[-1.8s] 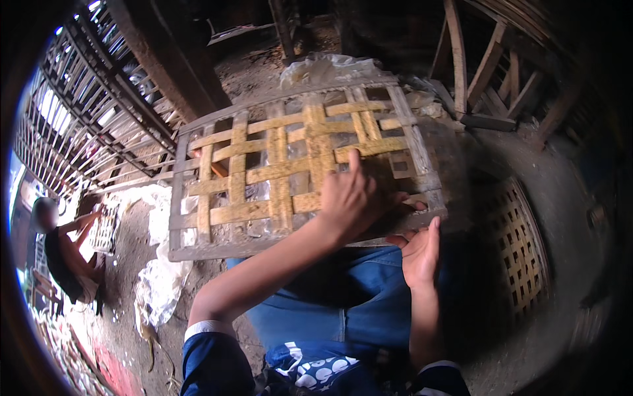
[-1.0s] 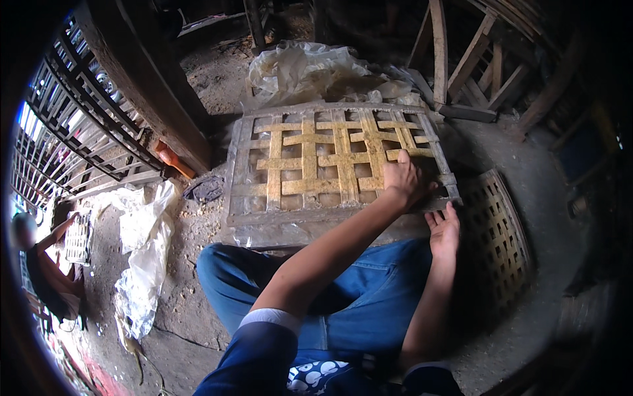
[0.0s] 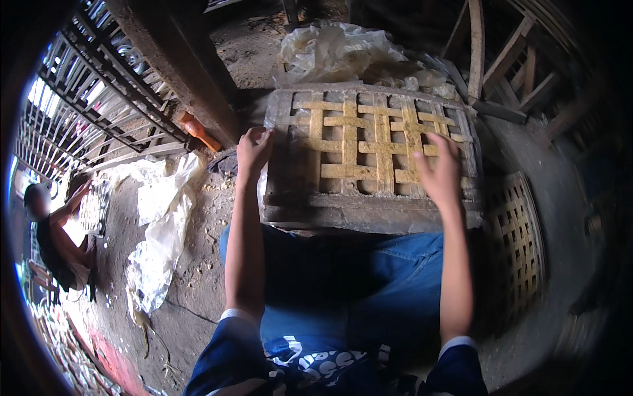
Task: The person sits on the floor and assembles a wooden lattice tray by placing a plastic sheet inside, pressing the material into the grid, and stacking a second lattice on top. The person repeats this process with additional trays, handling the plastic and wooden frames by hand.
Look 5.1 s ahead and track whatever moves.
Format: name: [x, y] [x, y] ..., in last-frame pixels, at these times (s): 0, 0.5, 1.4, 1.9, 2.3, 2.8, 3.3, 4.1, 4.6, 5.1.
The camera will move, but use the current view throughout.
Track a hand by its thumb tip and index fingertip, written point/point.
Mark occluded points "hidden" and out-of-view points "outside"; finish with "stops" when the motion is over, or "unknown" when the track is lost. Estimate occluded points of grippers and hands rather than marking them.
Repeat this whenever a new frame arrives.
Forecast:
left hand: [271, 132]/[263, 130] [267, 141]/[263, 129] [274, 134]/[269, 133] [276, 139]/[271, 143] [276, 140]/[271, 143] [277, 140]/[271, 141] [277, 140]/[273, 141] [278, 136]/[272, 137] [284, 134]/[273, 133] [287, 133]/[275, 132]
right hand: [420, 153]/[432, 134] [352, 166]/[358, 142] [387, 132]/[390, 120] [409, 138]/[410, 128] [409, 138]/[410, 130] [405, 135]/[413, 130] [404, 132]/[412, 130] [408, 131]/[412, 130] [400, 192]/[410, 188] [390, 202]/[408, 209]

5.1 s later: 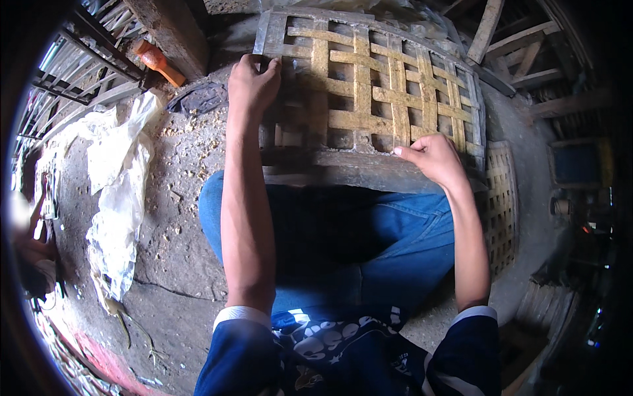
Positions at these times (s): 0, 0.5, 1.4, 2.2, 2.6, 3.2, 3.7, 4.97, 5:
left hand: [277, 60]/[258, 58] [275, 61]/[258, 60] [349, 146]/[361, 134] [342, 120]/[345, 117] [192, 49]/[194, 38] [180, 56]/[162, 55] [255, 51]/[245, 42] [387, 170]/[395, 154] [388, 170]/[395, 155]
right hand: [397, 151]/[414, 161] [407, 151]/[411, 155] [447, 282]/[446, 277] [448, 120]/[451, 105] [459, 135]/[456, 128] [409, 161]/[411, 152] [412, 164]/[411, 155] [422, 163]/[424, 159] [422, 163]/[424, 159]

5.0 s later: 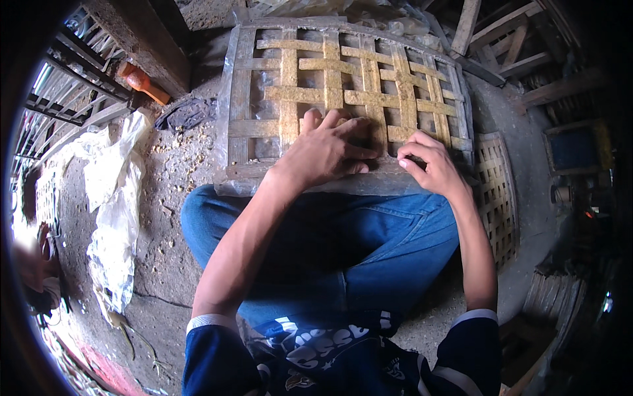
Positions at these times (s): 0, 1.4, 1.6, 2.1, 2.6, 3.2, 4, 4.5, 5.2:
left hand: [366, 172]/[373, 156] [358, 169]/[365, 154] [361, 169]/[369, 154] [357, 167]/[370, 153] [359, 166]/[371, 151] [355, 166]/[363, 147] [360, 165]/[367, 146] [360, 165]/[369, 147] [353, 164]/[362, 145]
right hand: [403, 162]/[405, 158] [414, 159]/[420, 156] [413, 156]/[424, 156] [414, 154]/[422, 160] [476, 179]/[474, 182] [476, 187]/[478, 186] [438, 156]/[444, 163] [477, 163]/[474, 166] [480, 196]/[486, 192]

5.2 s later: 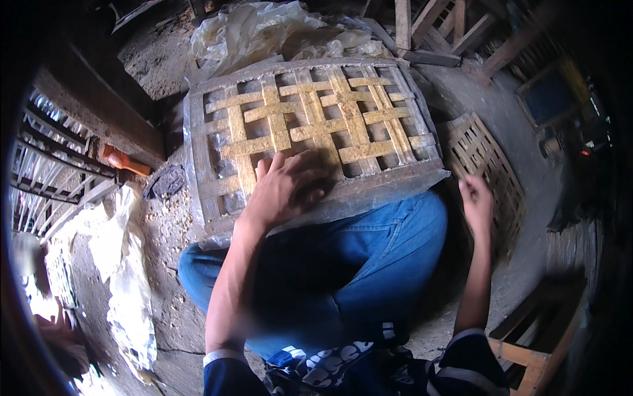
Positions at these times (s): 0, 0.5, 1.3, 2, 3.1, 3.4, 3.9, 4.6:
right hand: [460, 184]/[466, 177] [420, 133]/[432, 135] [472, 128]/[474, 141] [356, 81]/[363, 74] [324, 67]/[341, 70] [321, 68]/[339, 67] [317, 69]/[326, 69] [313, 67]/[321, 69]

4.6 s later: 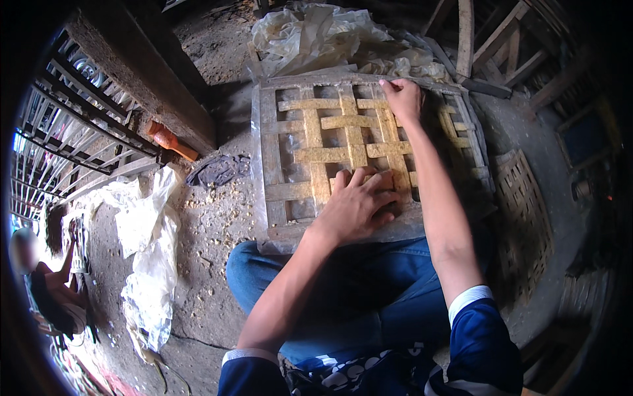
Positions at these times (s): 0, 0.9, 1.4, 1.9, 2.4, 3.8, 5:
left hand: [389, 216]/[396, 197] [388, 216]/[394, 193] [383, 219]/[390, 194] [382, 219]/[388, 196] [383, 218]/[389, 194] [390, 211]/[392, 192] [233, 134]/[234, 126]
right hand: [383, 82]/[391, 86] [478, 112]/[474, 110] [470, 313]/[467, 312] [487, 283]/[490, 274] [478, 192]/[484, 186] [450, 190]/[452, 190] [304, 213]/[305, 205]

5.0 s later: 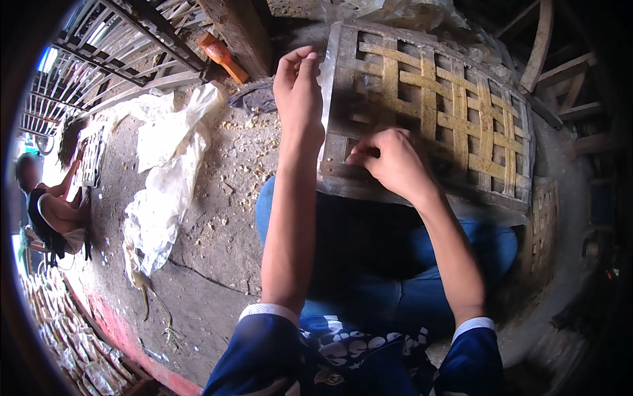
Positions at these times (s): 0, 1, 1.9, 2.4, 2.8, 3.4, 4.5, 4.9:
left hand: [310, 54]/[312, 48] [298, 54]/[302, 49] [279, 56]/[281, 50] [235, 65]/[233, 60] [232, 66]/[227, 59] [250, 61]/[245, 52] [329, 74]/[326, 57] [354, 102]/[359, 75]
right hand: [358, 158]/[360, 151] [355, 157]/[357, 153] [325, 157]/[328, 156] [322, 176]/[324, 142] [300, 214]/[291, 193] [302, 207]/[296, 182] [312, 188]/[317, 155] [409, 173]/[422, 149]

